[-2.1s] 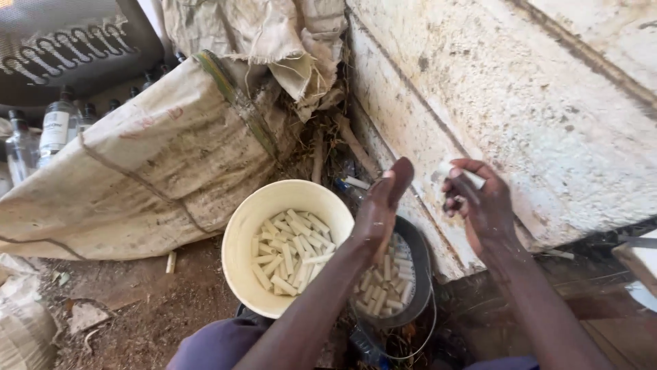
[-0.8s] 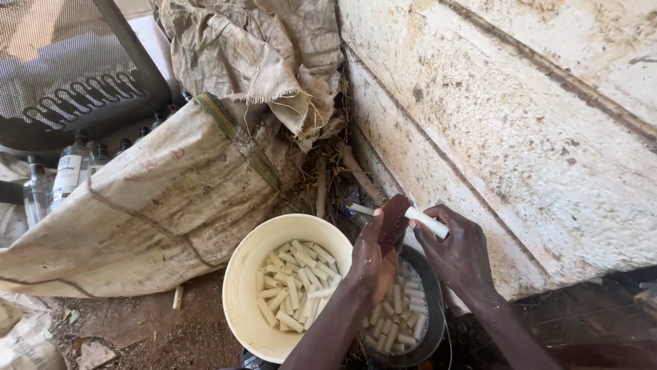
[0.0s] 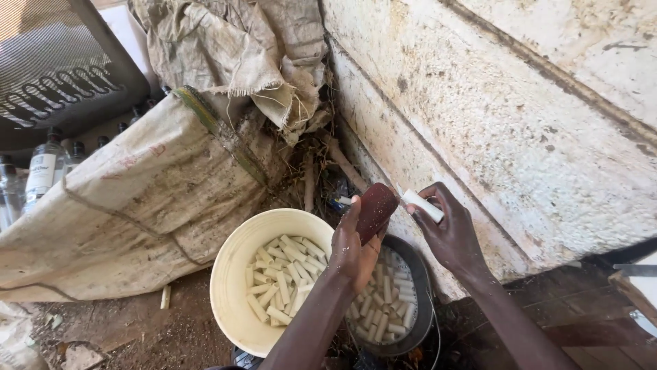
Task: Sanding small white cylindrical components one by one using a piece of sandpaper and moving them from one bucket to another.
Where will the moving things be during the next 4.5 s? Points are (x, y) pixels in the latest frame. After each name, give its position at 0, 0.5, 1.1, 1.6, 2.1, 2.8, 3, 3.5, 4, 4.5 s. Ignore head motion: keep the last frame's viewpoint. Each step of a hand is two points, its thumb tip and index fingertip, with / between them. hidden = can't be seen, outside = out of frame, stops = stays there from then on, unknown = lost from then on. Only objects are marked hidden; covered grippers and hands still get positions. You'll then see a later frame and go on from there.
dark red sandpaper piece: (376, 209) (378, 212) (379, 201) (388, 198) (384, 209) (385, 204) (383, 202) (375, 199) (390, 206) (385, 210)
small white tube: (423, 206) (405, 210) (422, 193) (405, 215) (429, 196) (412, 206) (393, 225) (396, 229) (399, 232) (409, 216)
left hand: (355, 199)/(374, 192) (359, 199)/(387, 195) (361, 201)/(376, 196) (376, 209)/(388, 203) (372, 209)/(379, 202) (370, 206)/(381, 204) (378, 204)/(386, 209) (356, 188)/(380, 196) (374, 199)/(394, 216) (371, 203)/(388, 201)
right hand: (414, 209)/(417, 204) (388, 222)/(391, 224) (414, 200)/(412, 190) (402, 212)/(399, 203) (421, 195)/(421, 188) (397, 209)/(400, 210) (396, 211)/(401, 209) (390, 227)/(392, 226) (387, 229)/(388, 224) (407, 204)/(409, 212)

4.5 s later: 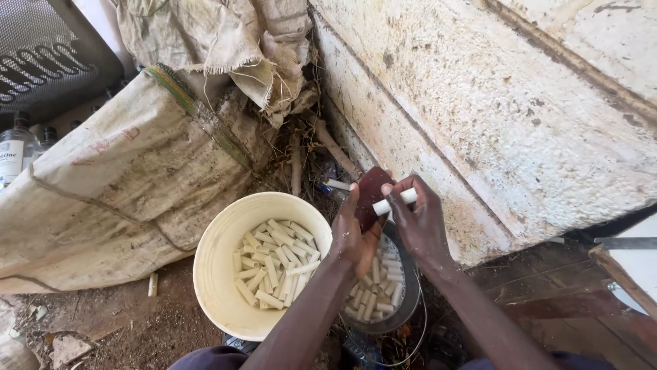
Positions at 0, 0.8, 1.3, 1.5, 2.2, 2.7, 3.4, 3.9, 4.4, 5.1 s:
dark red sandpaper piece: (372, 195) (361, 190) (361, 190) (356, 188) (371, 183) (365, 183) (379, 194) hidden hidden hidden
small white tube: (395, 201) (389, 194) (378, 209) (377, 204) (397, 188) (406, 185) (404, 208) hidden hidden (398, 245)
left hand: (357, 188)/(375, 186) (342, 184)/(363, 180) (338, 179)/(363, 181) (330, 175)/(354, 178) (351, 178)/(370, 180) (346, 177)/(364, 171) (371, 197)/(376, 188) (369, 289)/(367, 293) (372, 301)/(365, 296) (385, 242)/(390, 237)
right hand: (393, 189)/(395, 197) (389, 194)/(385, 195) (376, 214)/(380, 210) (384, 209)/(380, 213) (383, 205)/(386, 201) (414, 175)/(397, 189) (396, 213)/(397, 209) (372, 291)/(375, 290) (374, 323)/(373, 316) (390, 238)/(383, 240)

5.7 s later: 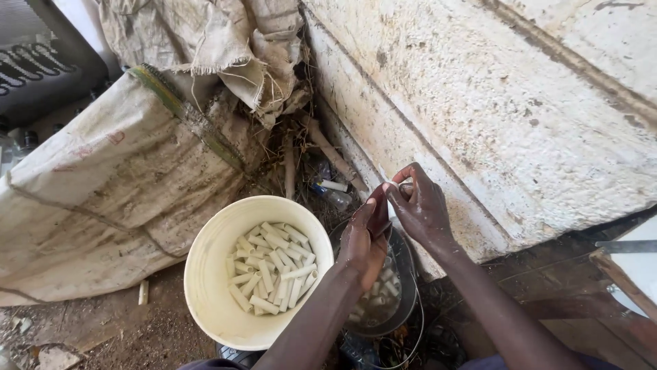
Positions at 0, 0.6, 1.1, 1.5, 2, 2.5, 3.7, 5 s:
dark red sandpaper piece: (378, 210) (374, 225) (377, 195) (381, 194) (385, 205) (378, 196) (380, 198) (367, 198)
small white tube: (391, 187) (394, 186) (397, 185) (393, 189) (392, 197) hidden (393, 188) (426, 169)
left hand: (377, 203)/(380, 203) (367, 208)/(383, 203) (372, 201)/(380, 189) (391, 193)/(391, 174) (380, 191)/(389, 176) (372, 187)/(398, 174) (363, 188)/(381, 178) (349, 192)/(362, 187)
right hand: (387, 187)/(395, 185) (371, 206)/(371, 209) (393, 163)/(402, 166) (396, 165)/(394, 166) (400, 171)/(401, 178) (408, 165)/(413, 170) (395, 173)/(399, 179) (429, 155)/(416, 151)

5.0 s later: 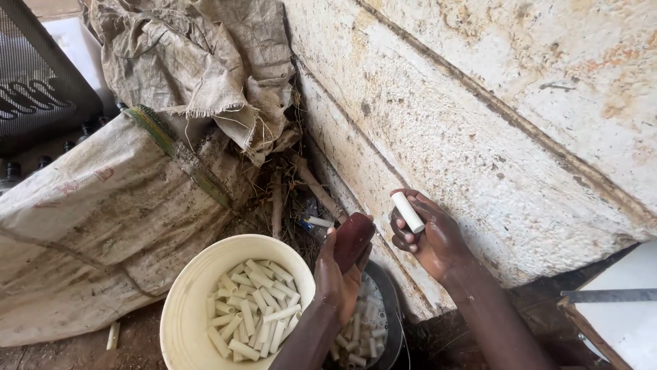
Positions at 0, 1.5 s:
left hand: (334, 233)/(348, 227) (348, 229)/(389, 229)
right hand: (411, 198)/(398, 194) (380, 208)/(380, 217)

